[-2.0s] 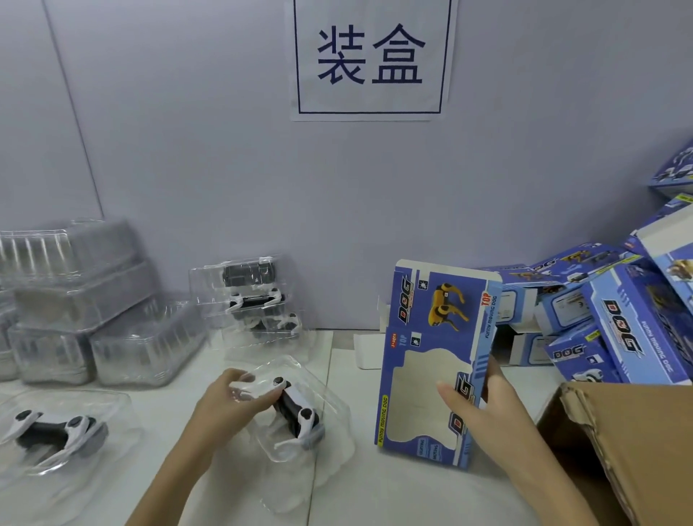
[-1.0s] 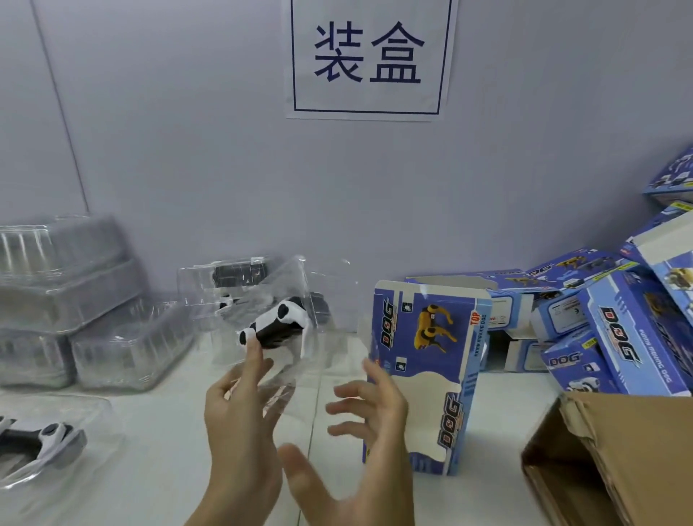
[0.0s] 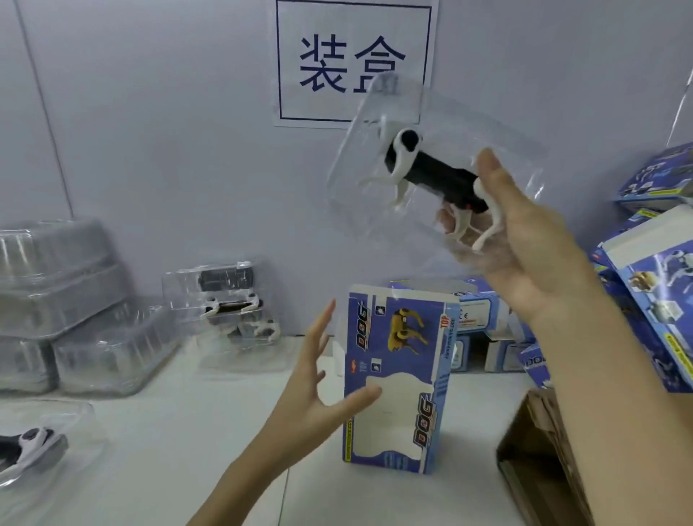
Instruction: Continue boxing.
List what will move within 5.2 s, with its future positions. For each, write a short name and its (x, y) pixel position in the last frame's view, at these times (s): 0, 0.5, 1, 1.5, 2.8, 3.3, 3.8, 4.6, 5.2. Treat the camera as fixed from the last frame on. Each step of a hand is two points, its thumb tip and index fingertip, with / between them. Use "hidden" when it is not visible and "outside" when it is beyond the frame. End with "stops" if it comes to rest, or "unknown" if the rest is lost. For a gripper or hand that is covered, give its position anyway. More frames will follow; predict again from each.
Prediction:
blue DOG packaging box: (398, 380) (386, 381) (398, 385) (398, 388) (399, 389) (368, 394) (382, 403) (375, 427) (374, 426)
toy dog in clear plastic tray: (435, 179) (419, 272) (417, 276) (390, 414) (390, 423) (380, 405) (381, 363) (380, 378) hidden
left hand: (378, 387)/(336, 305) (362, 378)/(335, 345) (375, 386)/(352, 340) (375, 385)/(347, 341) (363, 383)/(355, 339) (364, 376)/(351, 346) (335, 360)/(298, 327) (350, 358)/(346, 346) (354, 364)/(357, 353)
right hand: (479, 159)/(453, 189) (432, 255)/(425, 247) (402, 287)/(388, 259) (425, 334)/(459, 294) (429, 365)/(428, 353) (408, 381)/(445, 339) (379, 392)/(441, 336) (429, 368)/(421, 353) (423, 374)/(417, 352)

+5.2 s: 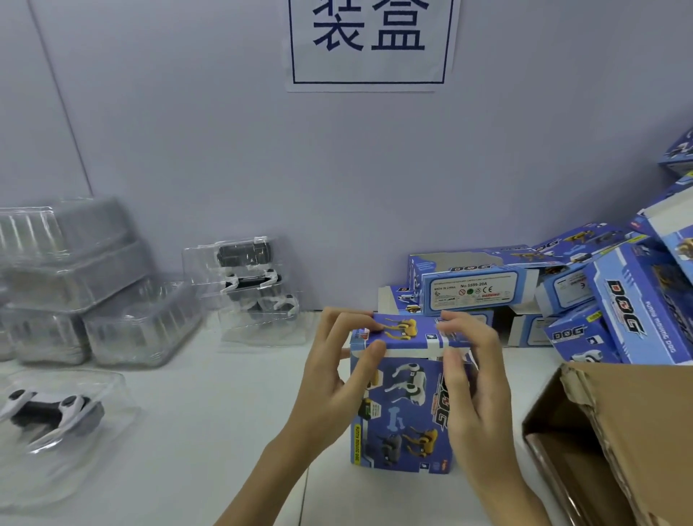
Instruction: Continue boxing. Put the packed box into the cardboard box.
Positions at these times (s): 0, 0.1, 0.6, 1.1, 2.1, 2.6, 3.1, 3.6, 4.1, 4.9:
blue DOG packaging box: (403, 397) (402, 396) (406, 397) (406, 395) (405, 393) (402, 392) (397, 383) (391, 343) (402, 336) outside
toy dog in clear plastic tray: hidden hidden hidden hidden hidden hidden hidden (399, 327) (403, 329) outside
left hand: (378, 336)/(381, 325) (378, 333)/(381, 327) (379, 339)/(375, 340) (381, 343)/(379, 340) (362, 337)/(350, 348) (375, 346)/(361, 347) (373, 349)/(354, 323) (445, 427)/(454, 411) (350, 309)/(334, 283) (271, 295)/(319, 307)
right hand: (451, 346)/(444, 324) (450, 349)/(437, 333) (432, 355)/(435, 336) (432, 350)/(430, 339) (423, 357)/(446, 318) (424, 358)/(429, 345) (404, 385)/(441, 320) (442, 347)/(425, 341) (454, 341)/(455, 307) outside/(611, 317)

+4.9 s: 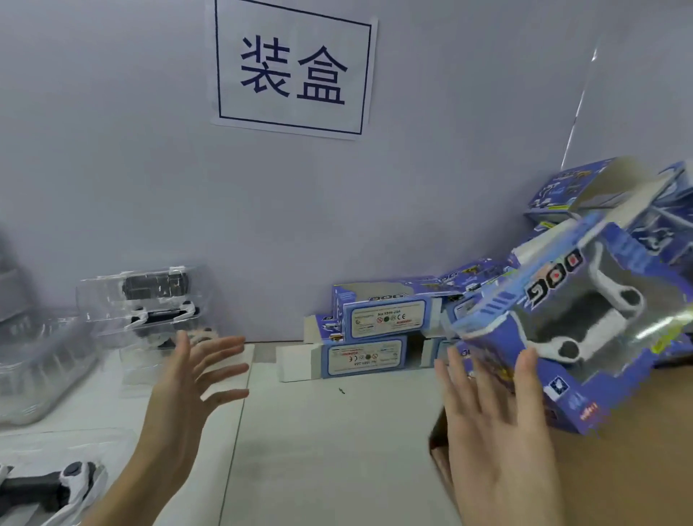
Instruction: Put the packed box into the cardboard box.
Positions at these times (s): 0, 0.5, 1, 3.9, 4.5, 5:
blue DOG packaging box: (384, 309) (384, 309) (379, 310) (283, 397) (338, 390) (331, 392)
toy dog in clear plastic tray: (38, 490) (38, 490) (38, 490) (38, 490) (38, 490) (96, 456)
left hand: (183, 333)/(238, 342) (242, 354)/(265, 382) (315, 446)/(295, 434) (243, 392)/(237, 388) (244, 374)/(216, 344) (152, 464)/(171, 416)
right hand: (530, 354)/(483, 341) (389, 336)/(407, 326) (375, 284)/(430, 294) (281, 452)/(314, 375) (351, 435)/(349, 397) (350, 436)/(348, 388)

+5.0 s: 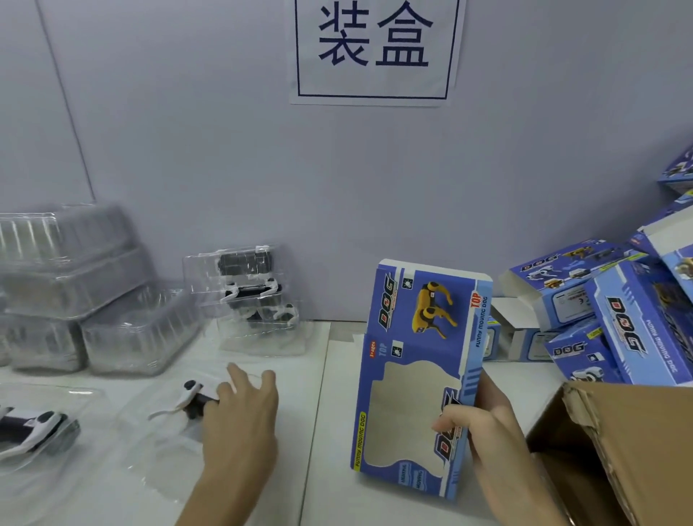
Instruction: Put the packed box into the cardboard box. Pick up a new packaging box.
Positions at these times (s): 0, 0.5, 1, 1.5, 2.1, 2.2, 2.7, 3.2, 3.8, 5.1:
blue DOG packaging box: (422, 380) (440, 376) (432, 368) (432, 368) (432, 368) (432, 368) (432, 368) (435, 371) (413, 371) (418, 374)
toy dog in clear plastic tray: (204, 410) (282, 348) (283, 352) (297, 393) (282, 388) (275, 381) (292, 356) (442, 158) (440, 229) (446, 267)
left hand: (247, 424)/(261, 383) (325, 375)/(333, 330) (267, 323)/(243, 292) (267, 320)/(271, 318) (288, 392)/(290, 334) (280, 386)/(273, 318) (222, 352)/(253, 279) (427, 357)/(406, 291) (399, 361)/(362, 319) (401, 350)/(380, 307)
right hand: (437, 427)/(431, 375) (443, 419)/(449, 377) unknown

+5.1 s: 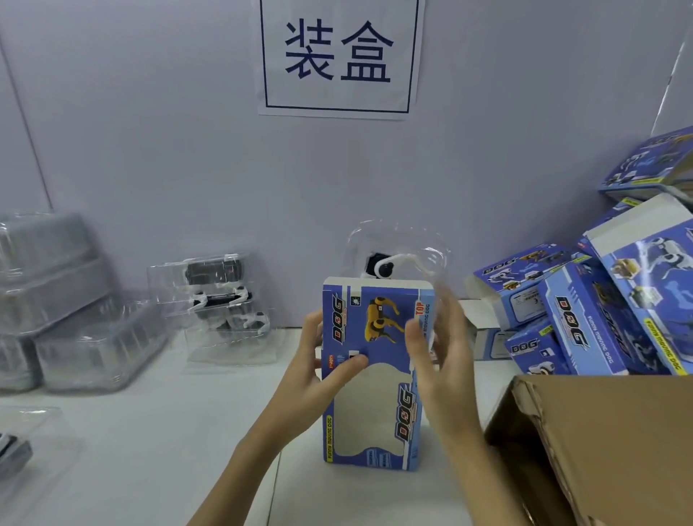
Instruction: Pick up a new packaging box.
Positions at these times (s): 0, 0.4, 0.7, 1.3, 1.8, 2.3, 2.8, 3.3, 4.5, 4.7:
blue DOG packaging box: (376, 374) (374, 375) (372, 377) (374, 374) (364, 392) (373, 398) (377, 406) stops
toy dog in clear plastic tray: (394, 271) (388, 274) (371, 385) (370, 407) (361, 342) (373, 348) (378, 356) hidden hidden hidden
left hand: (363, 353)/(344, 312) (364, 356)/(345, 315) (360, 354)/(333, 324) (369, 358)/(359, 326) (328, 337)/(290, 304) (344, 364)/(343, 325) (352, 347)/(351, 361) (356, 357)/(345, 344) (347, 348)/(343, 347) (349, 345)/(350, 335)
right hand: (410, 323)/(434, 282) (397, 357)/(423, 318) (393, 354)/(426, 308) (395, 359)/(417, 317) (336, 399)/(391, 336) (412, 368)/(424, 321) (424, 350)/(409, 338) (421, 353)/(438, 336) (413, 348)/(405, 333) (409, 357)/(412, 352)

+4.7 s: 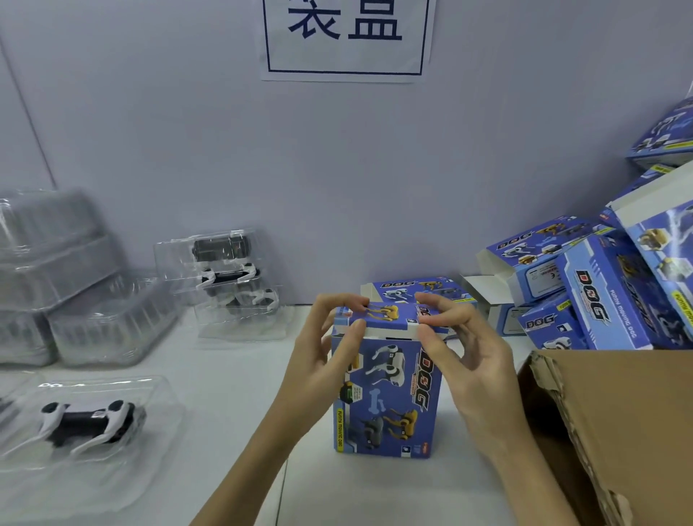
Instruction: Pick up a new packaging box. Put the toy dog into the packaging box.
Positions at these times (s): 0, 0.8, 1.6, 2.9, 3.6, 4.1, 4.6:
left hand: (361, 318)/(362, 309) (360, 323)/(371, 312) (364, 325)/(373, 316) (359, 325)/(353, 319) (330, 312)/(348, 314) (348, 335)/(343, 299) (359, 360)/(341, 298)
right hand: (423, 331)/(427, 326) (413, 342)/(421, 302) (422, 360)/(421, 304) (406, 349)/(409, 330) (394, 341)/(384, 313) (337, 328)/(321, 300) (340, 323)/(322, 301)

